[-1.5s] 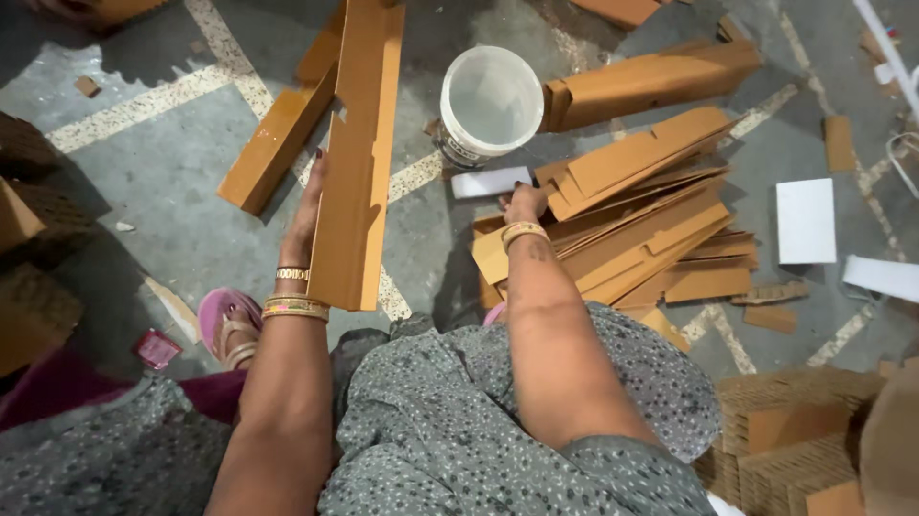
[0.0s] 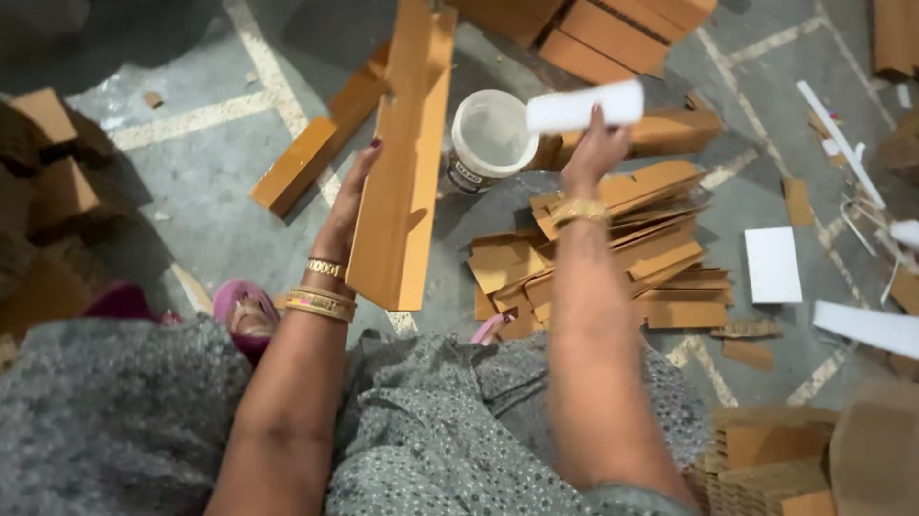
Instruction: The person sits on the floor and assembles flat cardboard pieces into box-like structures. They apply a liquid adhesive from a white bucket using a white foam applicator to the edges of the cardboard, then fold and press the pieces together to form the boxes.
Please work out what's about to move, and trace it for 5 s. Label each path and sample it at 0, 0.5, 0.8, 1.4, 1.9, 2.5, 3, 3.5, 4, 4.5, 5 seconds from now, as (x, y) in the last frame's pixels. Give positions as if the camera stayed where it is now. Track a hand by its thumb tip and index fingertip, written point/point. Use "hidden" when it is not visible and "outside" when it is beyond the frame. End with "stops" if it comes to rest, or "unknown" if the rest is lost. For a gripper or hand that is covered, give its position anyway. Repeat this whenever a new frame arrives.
long notched cardboard angle strip: (405, 140) (363, 191) (379, 179) (406, 179) (422, 186) (430, 185) (442, 172) (433, 146) (409, 116) (447, 143) (463, 147)
white foam applicator strip: (584, 107) (485, 113) (485, 123) (529, 133) (561, 119) (551, 62) (545, 26) (499, 53) (420, 209) (545, 3) outside
left hand: (371, 150)/(409, 147) (314, 202)/(368, 196) (331, 190)/(381, 185) (371, 194)/(398, 184) (395, 203)/(415, 192) (392, 212)/(425, 216) (416, 237)/(424, 189) (406, 228)/(411, 174) (362, 211)/(390, 171) (402, 241)/(412, 183) (412, 246)/(426, 187)
right hand: (592, 111)/(598, 108) (489, 119)/(502, 107) (482, 140)/(492, 126) (544, 133)/(544, 135) (583, 114)/(578, 120) (575, 57)/(581, 55) (550, 32)/(575, 4) (486, 80)/(514, 35) (417, 217)/(406, 166) (509, 44)/(521, 15) outside

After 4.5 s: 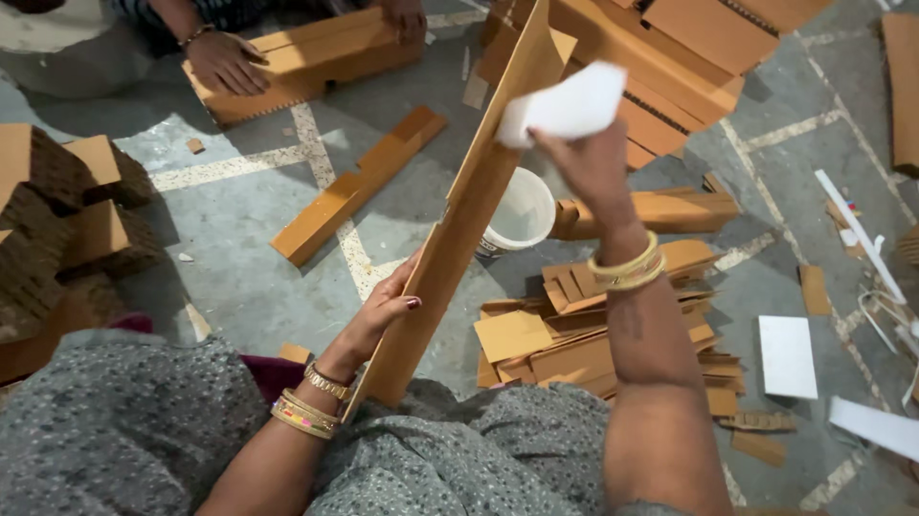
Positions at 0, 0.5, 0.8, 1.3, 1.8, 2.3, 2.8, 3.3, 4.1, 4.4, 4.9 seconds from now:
long notched cardboard angle strip: (467, 215) (482, 221) (486, 220) (462, 226) (436, 191) (415, 132) (355, 118) (312, 118) (393, 131) (384, 126) (395, 87)
white foam applicator strip: (564, 106) (657, 52) (645, 57) (556, 95) (477, 143) (444, 167) (414, 215) (446, 238) (425, 187) (417, 298) (414, 214)
left hand: (415, 304)/(431, 248) (424, 311)/(443, 254) (425, 318)/(447, 256) (423, 302)/(434, 248) (409, 264)/(418, 217) (387, 193)/(403, 157) (334, 169)/(379, 161) (307, 176)/(351, 162) (375, 194)/(402, 165) (376, 188)/(377, 152) (379, 189)/(389, 147)
right hand: (531, 134)/(544, 110) (646, 58)/(655, 51) (626, 67)/(640, 53) (540, 119)/(554, 104) (468, 167)/(477, 148) (435, 194)/(440, 166) (409, 240)/(418, 206) (427, 261)/(439, 231) (406, 202)/(405, 167) (410, 291)/(391, 273) (408, 196)/(385, 174)

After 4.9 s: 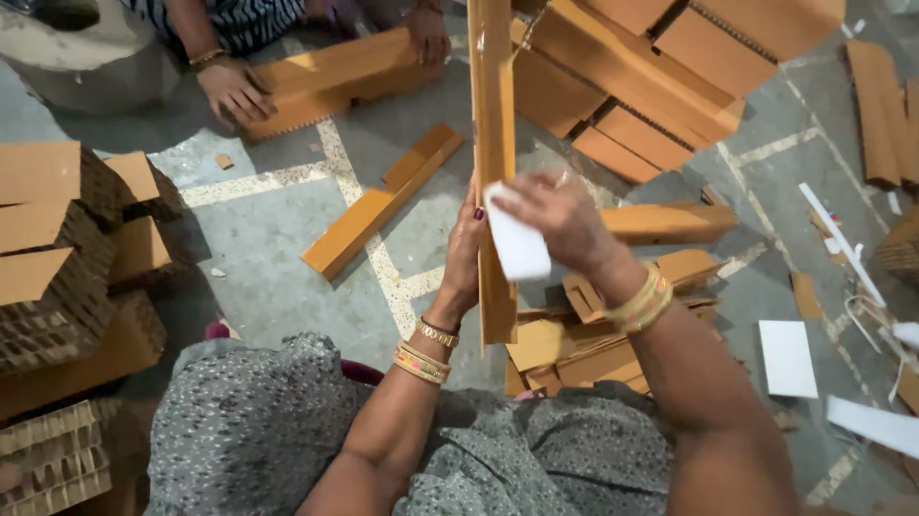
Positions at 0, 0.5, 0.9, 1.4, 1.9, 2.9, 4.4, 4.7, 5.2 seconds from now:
long notched cardboard angle strip: (494, 122) (510, 158) (463, 156) (395, 165) (371, 175) (378, 163) (485, 168) (506, 171) (526, 196)
white foam applicator strip: (517, 234) (525, 114) (473, 274) (494, 325) (603, 245) (545, 297) (542, 262) (550, 242) (566, 193)
left hand: (480, 212)/(477, 174) (484, 221)/(493, 185) (445, 208)/(469, 193) (409, 205)/(439, 206) (372, 216)/(409, 195) (380, 211)/(408, 193) (450, 230)/(494, 211) (463, 227)/(512, 219) (478, 235)/(519, 228)
right hand: (509, 218)/(492, 198) (512, 118)/(513, 109) (494, 276)/(484, 259) (518, 311)/(500, 299) (574, 267)/(575, 246) (529, 309)/(527, 286) (525, 266)/(524, 252) (534, 241)/(535, 224) (544, 194)/(562, 187)

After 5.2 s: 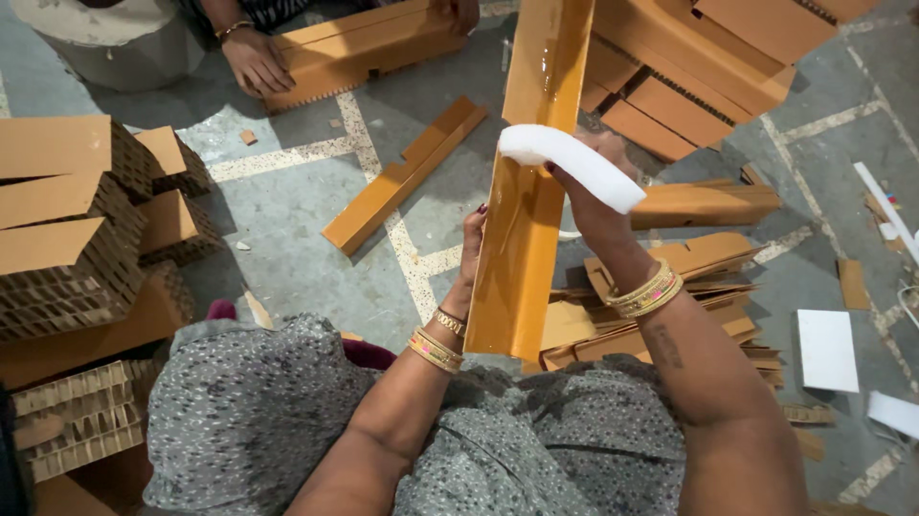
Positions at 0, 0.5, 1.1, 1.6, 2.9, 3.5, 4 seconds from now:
long notched cardboard angle strip: (534, 165) (513, 143) (461, 137) (477, 143) (505, 138) (475, 147) (440, 145)
white foam applicator strip: (573, 161) (548, 221) (525, 305) (543, 255) (555, 172) (516, 275) (525, 300)
left hand: (483, 206)/(527, 200) (467, 194)/(514, 185) (428, 175)/(476, 162) (442, 184)/(487, 167) (457, 182)/(510, 173) (429, 181)/(479, 170) (407, 175)/(455, 167)
right hand: (549, 162)/(569, 154) (522, 222)/(537, 209) (513, 295)/(505, 286) (532, 243)/(524, 233) (532, 181)/(546, 169) (493, 279)/(496, 262) (510, 289)/(501, 284)

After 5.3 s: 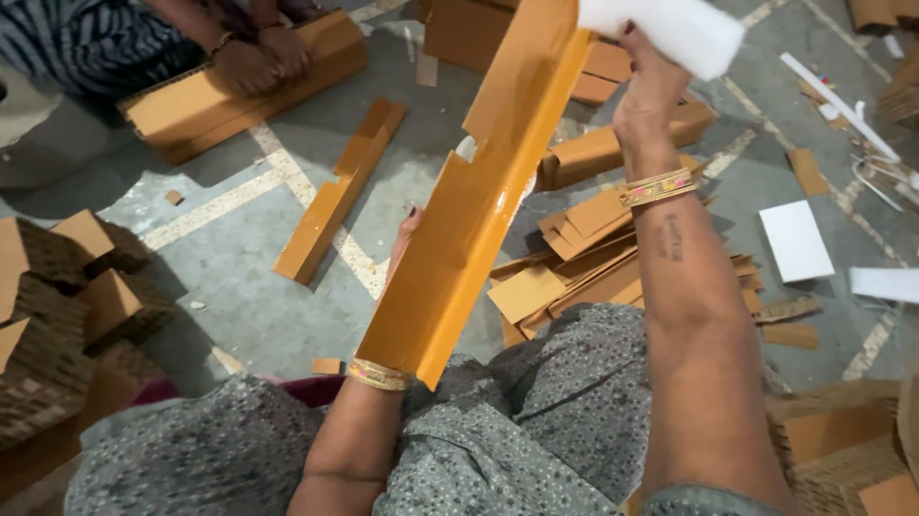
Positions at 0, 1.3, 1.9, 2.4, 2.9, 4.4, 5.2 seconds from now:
long notched cardboard angle strip: (488, 175) (460, 186) (374, 175) (283, 191) (218, 237) (201, 247) (216, 238)
white foam applicator strip: (662, 26) (686, 50) (632, 63) (560, 102) (534, 130) (535, 132) (462, 204)
left hand: (435, 215)/(468, 206) (379, 232)/(420, 212) (359, 223)/(361, 188) (217, 267)/(256, 169) (157, 321)/(172, 204) (142, 331)/(146, 223) (148, 317)/(162, 214)
right hand: (626, 31)/(644, 18) (666, 52)/(666, 45) (611, 69)/(624, 51) (540, 115)/(544, 101) (518, 164)/(514, 143) (517, 173)/(510, 150) (452, 214)/(441, 202)

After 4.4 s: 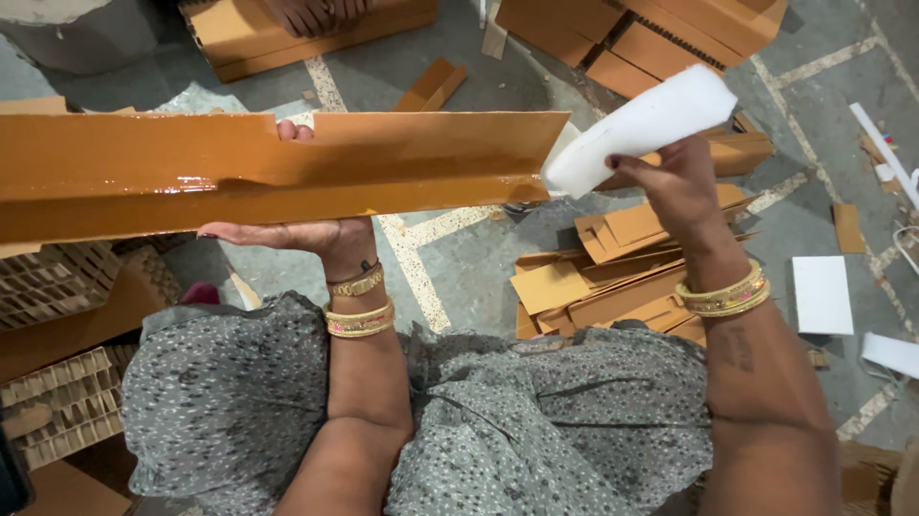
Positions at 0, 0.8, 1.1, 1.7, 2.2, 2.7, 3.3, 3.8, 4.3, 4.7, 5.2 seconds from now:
long notched cardboard angle strip: (280, 169) (297, 164) (293, 162) (325, 159) (348, 161) (352, 159) (348, 158) (381, 173) (423, 173) (404, 163) (395, 153)
white foam applicator strip: (640, 128) (548, 185) (580, 207) (527, 224) (608, 120) (533, 167) (563, 137) (595, 117) (525, 145) (505, 182) (536, 232)
left hand: (208, 240)/(234, 132) (218, 227)/(249, 127) (217, 224)/(250, 124) (258, 201)/(304, 125) (293, 177)/(328, 145) (300, 166)/(339, 134) (298, 166)/(339, 141) (330, 169)/(373, 156) (359, 165)/(417, 148) (349, 159)/(409, 136) (338, 157)/(396, 126)
right hand: (608, 166)/(609, 140) (533, 193)/(529, 178) (566, 202)/(569, 178) (523, 211)/(514, 194) (592, 138)/(597, 123) (533, 177)/(533, 164) (563, 147)/(565, 146) (595, 131)/(593, 128) (533, 169)/(525, 149) (502, 186)/(490, 171) (533, 223)/(506, 208)

